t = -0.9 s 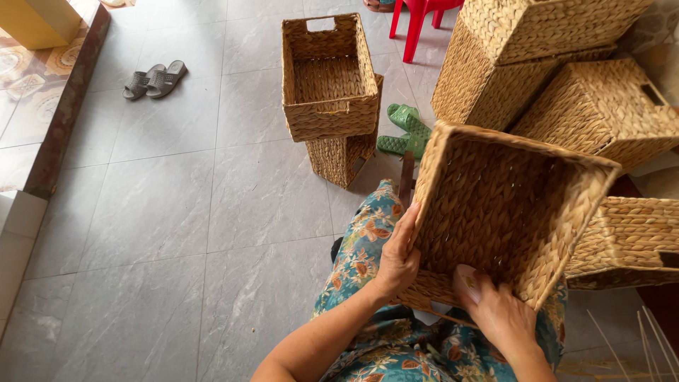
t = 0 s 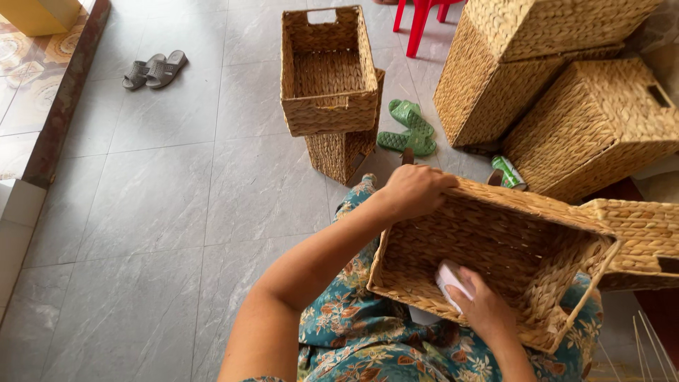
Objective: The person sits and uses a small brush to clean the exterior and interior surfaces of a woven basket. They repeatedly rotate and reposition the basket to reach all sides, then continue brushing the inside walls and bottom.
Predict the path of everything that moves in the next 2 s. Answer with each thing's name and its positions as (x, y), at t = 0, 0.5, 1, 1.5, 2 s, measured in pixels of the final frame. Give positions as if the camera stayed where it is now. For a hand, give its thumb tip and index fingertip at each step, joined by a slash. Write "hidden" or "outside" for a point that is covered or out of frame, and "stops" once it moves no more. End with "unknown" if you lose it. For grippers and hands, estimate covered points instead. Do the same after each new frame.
small pale pink brush: (453, 284) (411, 271) (445, 278) (497, 292) (411, 278)
left hand: (436, 194)/(448, 185) (399, 196)/(412, 177) stops
right hand: (449, 286)/(463, 271) (409, 274)/(420, 273) (433, 282)/(452, 278) (486, 297)/(505, 287) (406, 280)/(420, 267)

